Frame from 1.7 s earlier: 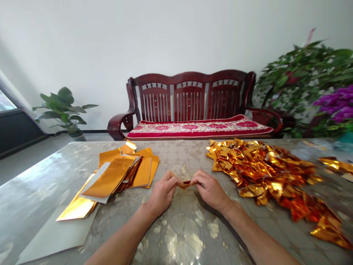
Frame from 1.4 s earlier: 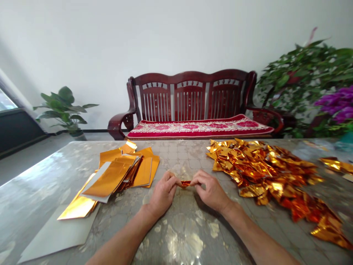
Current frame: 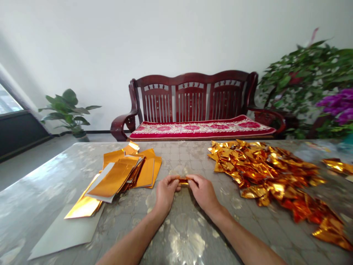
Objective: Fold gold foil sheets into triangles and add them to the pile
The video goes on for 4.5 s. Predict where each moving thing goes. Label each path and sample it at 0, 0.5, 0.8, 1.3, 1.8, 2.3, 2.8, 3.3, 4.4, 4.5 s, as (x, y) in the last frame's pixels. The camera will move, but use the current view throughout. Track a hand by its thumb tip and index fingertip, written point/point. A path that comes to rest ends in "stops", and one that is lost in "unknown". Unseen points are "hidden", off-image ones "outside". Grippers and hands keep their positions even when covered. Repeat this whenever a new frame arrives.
left hand: (180, 181)/(180, 178) (184, 179)/(181, 181) (186, 176)/(183, 180) (187, 176)/(185, 180) (190, 175)/(186, 181) (189, 176)/(185, 181) (190, 176)/(187, 183) (188, 174)/(185, 179) stops
right hand: (190, 179)/(184, 177) (190, 179)/(184, 178) (190, 178)/(186, 180) (192, 177)/(188, 181) (192, 177)/(189, 182) (192, 177)/(190, 184) (192, 178)/(190, 186) (192, 176)/(192, 179) stops

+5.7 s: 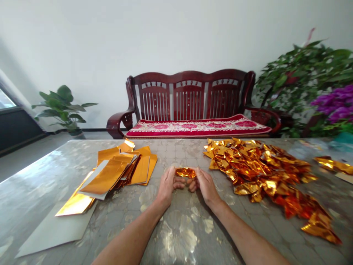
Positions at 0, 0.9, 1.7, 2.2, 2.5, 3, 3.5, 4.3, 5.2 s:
left hand: (176, 166)/(181, 170) (184, 171)/(182, 175) (182, 176)/(182, 179) (181, 170)/(182, 177) (181, 170)/(181, 177) (179, 166)/(181, 174) (172, 165)/(179, 167) (178, 166)/(181, 170) (180, 170)/(181, 175)
right hand: (196, 167)/(187, 170) (188, 173)/(187, 175) (187, 176)/(185, 177) (189, 172)/(186, 177) (190, 171)/(185, 175) (190, 170)/(185, 176) (191, 172)/(186, 174) (189, 175)/(183, 175) (190, 178)/(183, 177)

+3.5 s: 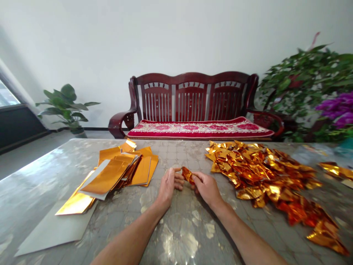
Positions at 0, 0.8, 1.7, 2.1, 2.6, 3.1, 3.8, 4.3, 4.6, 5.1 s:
gold foil triangle: (188, 175) (185, 177) (186, 180) (190, 185) (189, 186) (189, 187) (179, 173) (180, 169) stops
left hand: (174, 167)/(180, 169) (180, 168)/(182, 172) (182, 172)/(182, 177) (184, 179)/(186, 182) (186, 181)/(188, 185) (186, 180)/(187, 185) (175, 166)/(174, 171) (186, 172)/(178, 169) (187, 175)/(179, 172) (183, 172)/(178, 172)
right hand: (193, 174)/(188, 176) (191, 178)/(185, 177) (192, 181)/(184, 179) (191, 173)/(187, 173) (192, 177)/(193, 181) (194, 176)/(191, 180) (190, 176)/(183, 171) (190, 170)/(186, 170) (189, 173)/(184, 172) (188, 176)/(181, 175)

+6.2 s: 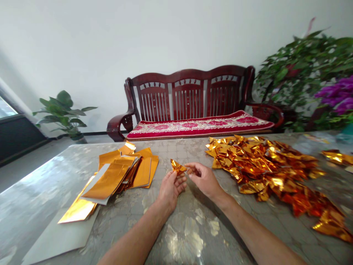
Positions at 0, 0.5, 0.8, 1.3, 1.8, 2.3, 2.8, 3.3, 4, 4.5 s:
left hand: (177, 171)/(178, 172) (179, 171)/(180, 172) (180, 170)/(181, 171) (190, 175)/(182, 171) stops
right hand: (190, 175)/(184, 166) (191, 172)/(185, 170) (190, 172)/(185, 170) (189, 173)/(184, 172) (190, 173)/(185, 172) (189, 174)/(184, 174) (189, 175)/(186, 175) stops

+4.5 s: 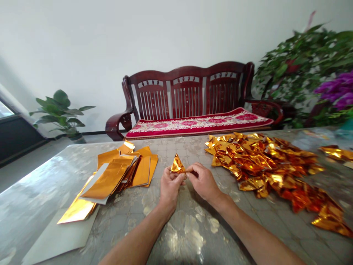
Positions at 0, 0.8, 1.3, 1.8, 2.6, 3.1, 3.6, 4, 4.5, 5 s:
gold foil triangle: (178, 165) (178, 165) (178, 164) (178, 165) (177, 165) (178, 168) (191, 156) (210, 148) (210, 148) (233, 155)
left hand: (186, 173)/(178, 168) (186, 174)/(177, 169) (185, 172)/(176, 168) (186, 172)/(178, 170) (188, 173)/(180, 168) (180, 166)/(176, 166) (182, 170)/(178, 166) (186, 182)/(191, 179) (187, 182)/(191, 181) (189, 183)/(193, 184)
right hand: (189, 173)/(186, 176) (190, 173)/(186, 176) (187, 173)/(186, 170) (188, 174)/(186, 177) (190, 172)/(187, 172) (190, 173)/(187, 174) (199, 163)/(198, 163) (217, 157)/(213, 157) (218, 155)/(214, 155) (240, 156)/(239, 153)

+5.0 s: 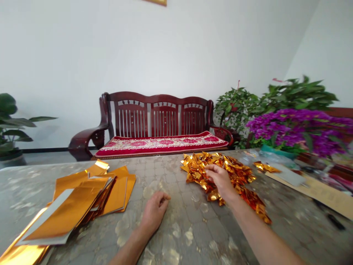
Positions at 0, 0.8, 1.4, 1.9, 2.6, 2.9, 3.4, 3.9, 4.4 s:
gold foil triangle: hidden hidden (210, 192) (197, 193) (197, 193) (187, 192) (179, 194) (188, 187) (197, 194)
left hand: (167, 201)/(170, 201) (166, 201)/(170, 200) (167, 201)/(169, 200) (167, 201)/(169, 201) (167, 200)/(169, 199) (169, 196)/(167, 190) (172, 195)/(170, 193) (171, 194)/(167, 189) (170, 198)/(169, 193)
right hand: (205, 171)/(205, 169) (207, 187)/(202, 187) (217, 189)/(212, 187) (229, 184)/(221, 175) (220, 189)/(210, 178) (204, 198)/(192, 193) (195, 199)/(183, 196) (201, 191)/(193, 188) (249, 188)/(246, 180)

